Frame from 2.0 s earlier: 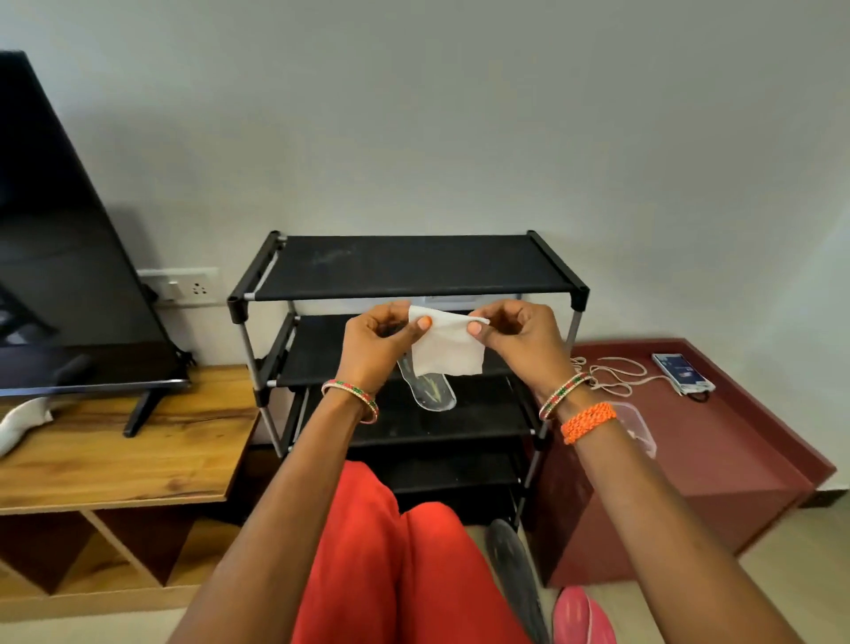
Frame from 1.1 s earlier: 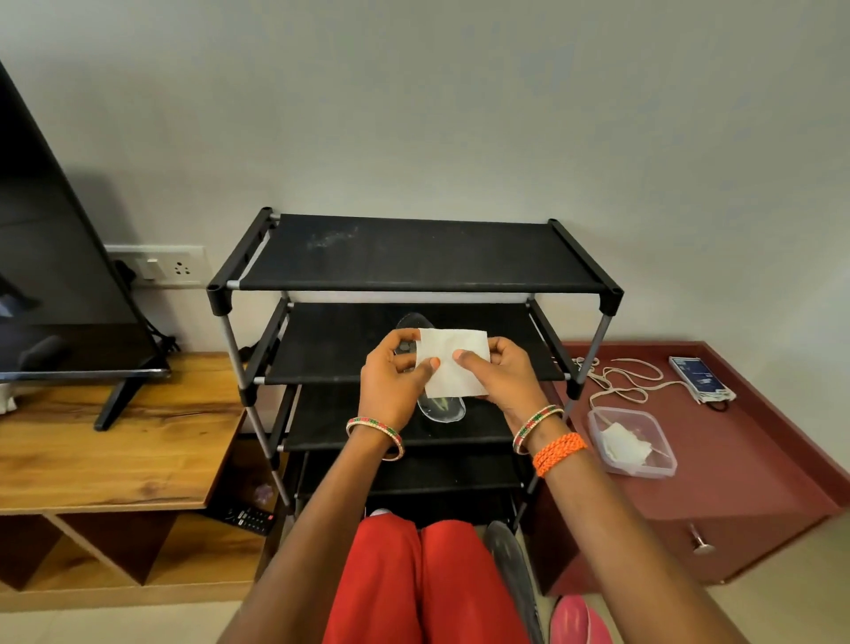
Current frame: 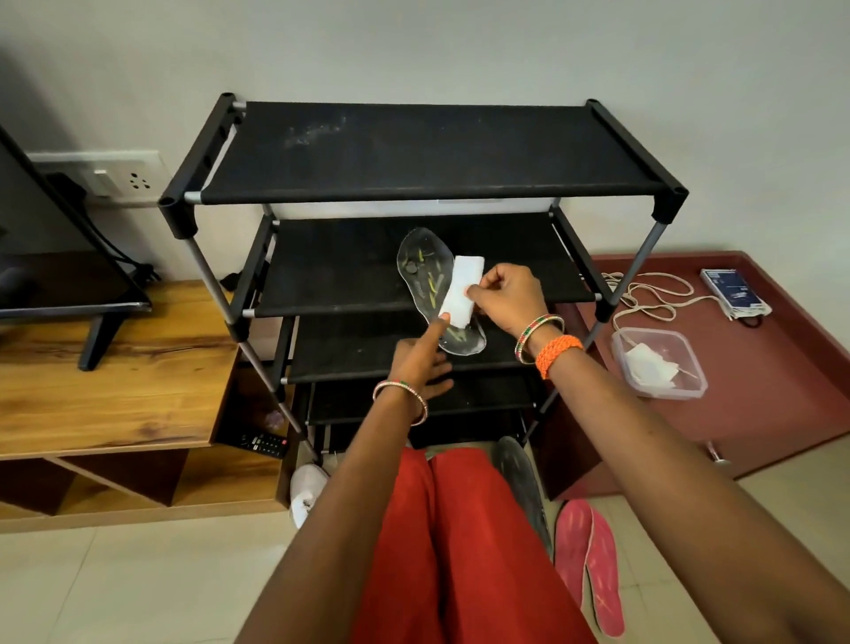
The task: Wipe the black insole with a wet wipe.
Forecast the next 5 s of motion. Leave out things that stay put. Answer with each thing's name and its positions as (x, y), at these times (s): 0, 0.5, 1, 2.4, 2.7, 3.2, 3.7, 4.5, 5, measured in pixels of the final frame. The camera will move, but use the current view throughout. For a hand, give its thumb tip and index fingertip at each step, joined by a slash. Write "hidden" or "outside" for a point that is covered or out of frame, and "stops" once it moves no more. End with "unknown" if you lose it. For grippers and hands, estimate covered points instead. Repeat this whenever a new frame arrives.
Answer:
white wet wipe: (462, 289) (411, 336) (423, 349) (421, 381) (431, 358) (407, 391) (405, 383) (399, 393) (396, 387)
black insole with yellow marks: (436, 288) (423, 309) (418, 317) (421, 320) (429, 320) (430, 321) (430, 321) (422, 318) (419, 313)
left hand: (451, 319)/(450, 340) (412, 375)/(416, 354) (396, 384)/(407, 370) (397, 391)/(410, 378) (403, 389)/(416, 374) (402, 391)/(414, 380) (399, 390)/(412, 379) (395, 396)/(403, 382) (387, 389)/(403, 379)
right hand: (471, 292)/(479, 291) (433, 333)/(420, 314) (443, 353)/(420, 353) (458, 386)/(418, 383) (460, 365)/(426, 358) (433, 403)/(407, 400) (432, 389)/(410, 386) (425, 403)/(403, 402) (425, 394)/(403, 394)

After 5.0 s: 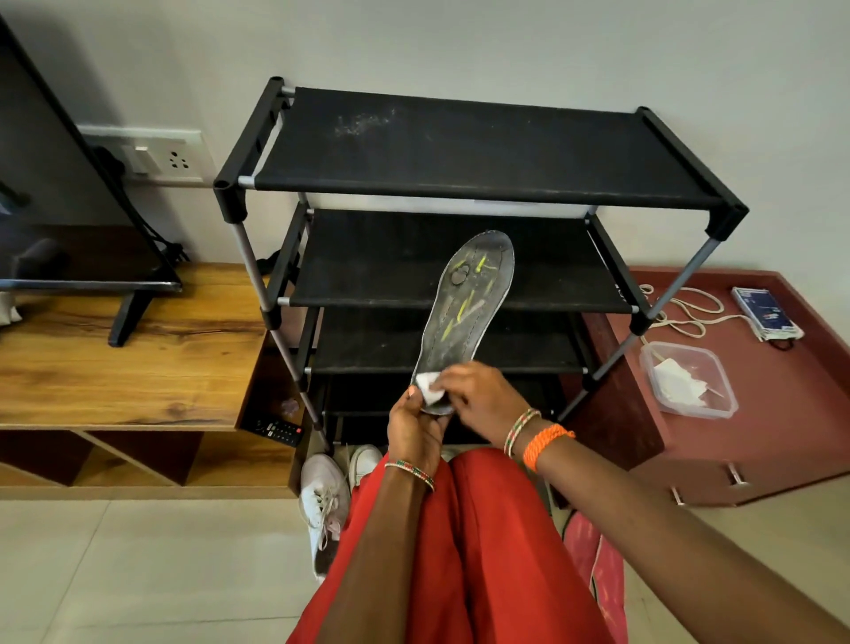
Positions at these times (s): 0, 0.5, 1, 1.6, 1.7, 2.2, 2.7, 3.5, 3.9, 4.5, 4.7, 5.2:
white wet wipe: (429, 386) (442, 369) (424, 419) (419, 415) (424, 415) (455, 375) (401, 396) (397, 368) (389, 390) (396, 409) (419, 376) (404, 398)
black insole with yellow marks: (462, 315) (461, 317) (446, 319) (432, 317) (432, 314) (436, 315) (437, 312) (445, 300) (456, 323) (463, 368) (462, 364) (467, 357)
left hand: (419, 388)/(437, 379) (419, 390)/(436, 376) (407, 388)/(428, 381) (400, 390)/(423, 379) (402, 393)/(425, 380) (413, 395)/(429, 379) (378, 384)/(425, 374) (418, 373)/(412, 368) (411, 393)/(413, 384) (376, 399)/(410, 390) (378, 398)/(414, 385) (373, 397)/(407, 386)
right hand: (459, 396)/(436, 394) (461, 378)/(446, 371) (443, 428)/(423, 425) (434, 425)/(423, 428) (442, 420)/(428, 423) (477, 384)/(456, 378) (420, 403)/(403, 399) (426, 373)/(403, 370) (415, 392)/(400, 398) (419, 410)/(398, 408) (446, 378)/(421, 374) (426, 406)/(407, 412)

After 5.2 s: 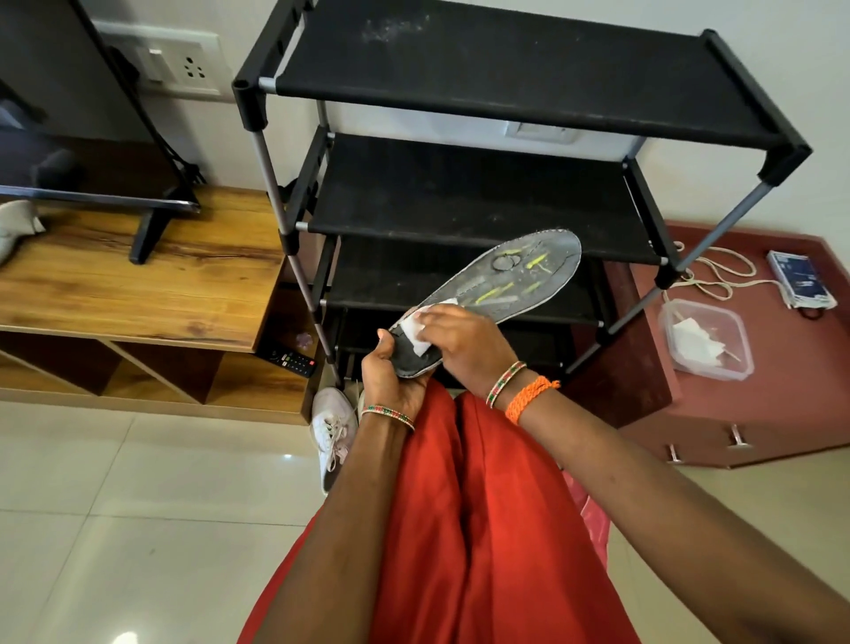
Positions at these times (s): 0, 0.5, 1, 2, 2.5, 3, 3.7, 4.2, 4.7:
white wet wipe: (418, 328) (431, 332) (476, 268) (456, 242) (461, 249) (477, 230) (490, 231) (480, 234) (494, 225)
black insole with yellow marks: (485, 293) (470, 303) (457, 307) (484, 224) (487, 227) (480, 239) (482, 240) (481, 239) (477, 233)
left hand: (387, 326)/(422, 318) (385, 325)/(419, 317) (389, 323)/(418, 310) (437, 246)/(438, 257) (436, 244)/(439, 230) (435, 244)/(437, 230) (434, 244)/(439, 233) (431, 239)/(435, 232) (427, 242)/(433, 235)
right hand: (439, 338)/(420, 342) (460, 330)/(438, 334) (511, 274)/(484, 262) (469, 244)/(457, 239) (476, 246)/(462, 241) (492, 234)/(481, 230) (506, 243)/(493, 236) (496, 250)/(485, 237) (505, 230)/(495, 220)

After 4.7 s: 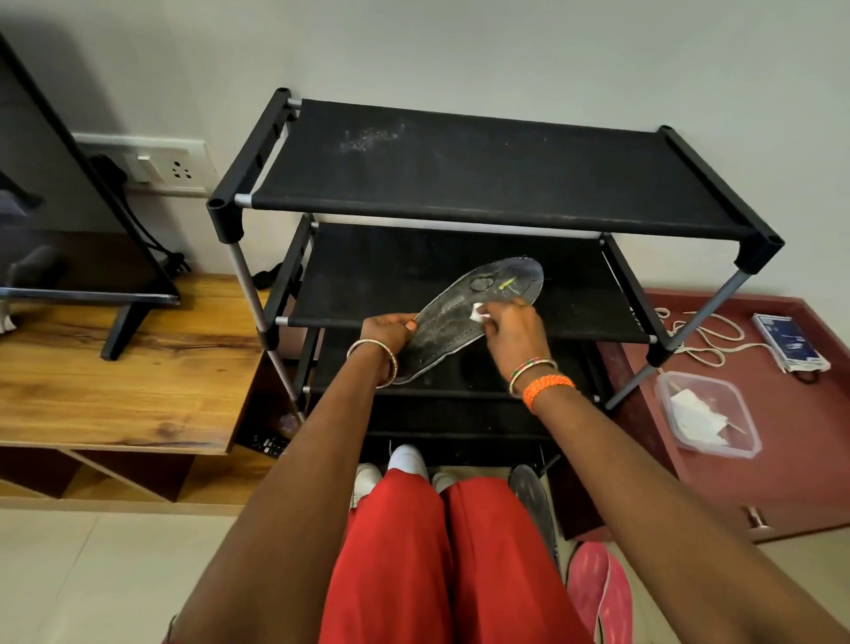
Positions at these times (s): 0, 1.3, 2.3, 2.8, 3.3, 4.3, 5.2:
white wet wipe: (478, 312) (452, 351) (447, 342) (449, 340) (476, 319) (424, 322) (433, 315)
left hand: (411, 330)/(417, 321) (413, 328)/(423, 323) (413, 326)/(419, 319) (412, 328)/(418, 321) (411, 332)/(419, 322) (424, 339)/(432, 326) (404, 330)/(402, 308)
right hand: (490, 317)/(479, 306) (475, 357)/(451, 345) (455, 350)/(456, 346) (457, 348)/(461, 344) (489, 327)/(483, 321) (451, 339)/(416, 331) (430, 334)/(427, 308)

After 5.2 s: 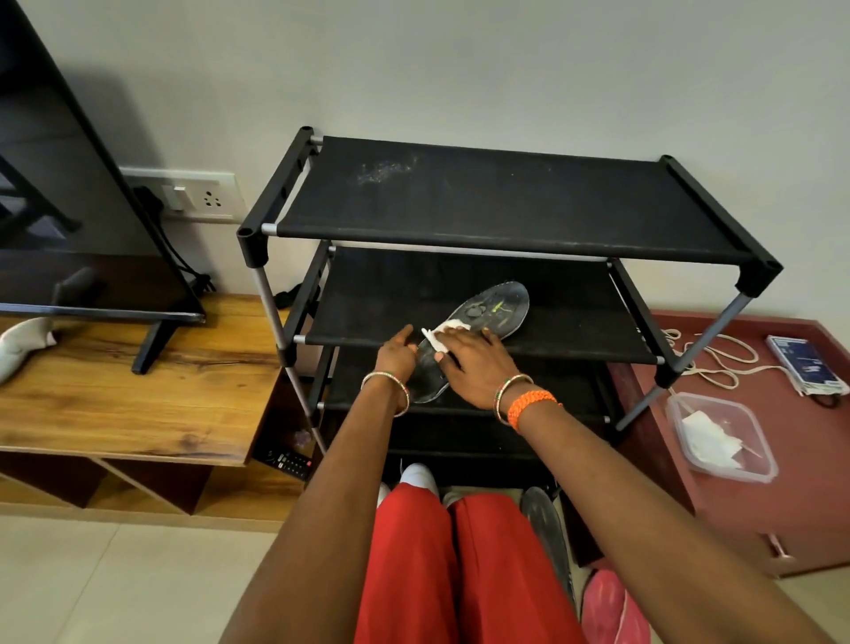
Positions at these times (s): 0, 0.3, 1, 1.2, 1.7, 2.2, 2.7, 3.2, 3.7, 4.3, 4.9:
white wet wipe: (442, 335) (430, 383) (421, 417) (419, 455) (434, 426) (427, 411) (436, 450) (439, 437) (460, 429) (449, 447) (441, 455)
black insole with yellow marks: (465, 332) (455, 354) (444, 404) (442, 413) (463, 407) (468, 401) (462, 410) (466, 409) (475, 415) (468, 421) (448, 412)
left hand: (414, 349)/(413, 327) (389, 371)/(439, 377) (405, 433)/(447, 420) (396, 435)/(445, 444) (412, 432)/(461, 432) (418, 430)/(461, 428) (409, 433)/(463, 440) (409, 435)/(460, 431) (419, 435)/(465, 433) (425, 436)/(466, 434) (411, 438)/(460, 443)
right hand: (439, 352)/(436, 328) (428, 384)/(423, 380) (428, 431)/(405, 397) (440, 481)/(405, 458) (457, 458)/(425, 436) (448, 424)/(421, 408) (442, 482)/(430, 469) (449, 464)/(436, 453) (467, 445)/(455, 434) (425, 498)/(443, 442) (420, 499)/(434, 447)

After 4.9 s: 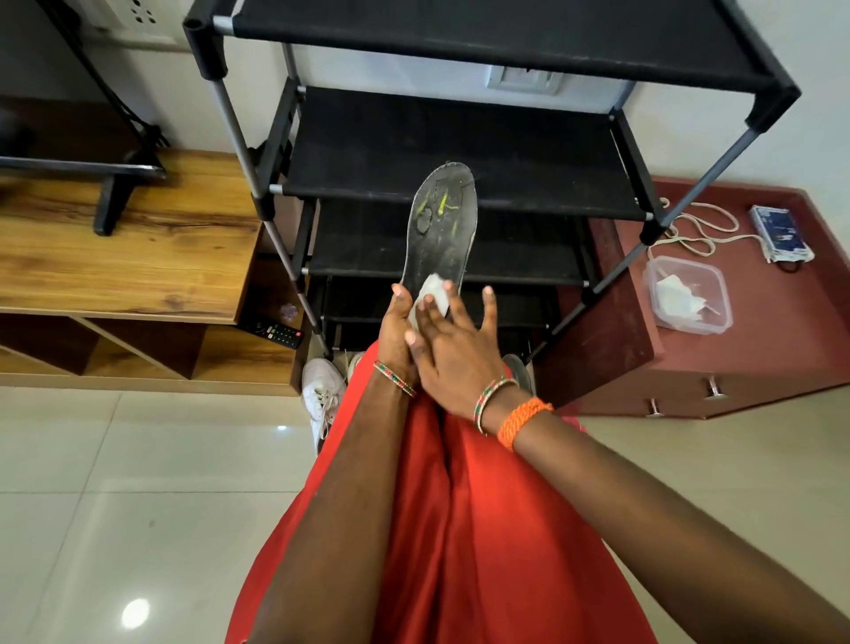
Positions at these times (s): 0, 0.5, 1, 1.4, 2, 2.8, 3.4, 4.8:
white wet wipe: (430, 297) (448, 262) (450, 270) (445, 287) (413, 312) (423, 317) (455, 265) (423, 290)
black insole with yellow marks: (437, 263) (430, 261) (443, 262) (434, 259) (427, 263) (428, 264) (436, 269) (392, 277)
left hand: (400, 288)/(448, 293) (396, 285)/(444, 279) (405, 283)/(452, 283) (396, 281)/(449, 279) (386, 287)/(443, 282) (383, 288)/(417, 271) (394, 288)/(444, 286) (363, 283)/(433, 278)
right hand: (411, 332)/(423, 294) (428, 294)/(442, 255) (436, 305)/(443, 272) (437, 320)/(438, 289) (394, 348)/(408, 323) (409, 346)/(422, 334) (456, 294)/(457, 252) (425, 325)/(439, 281)

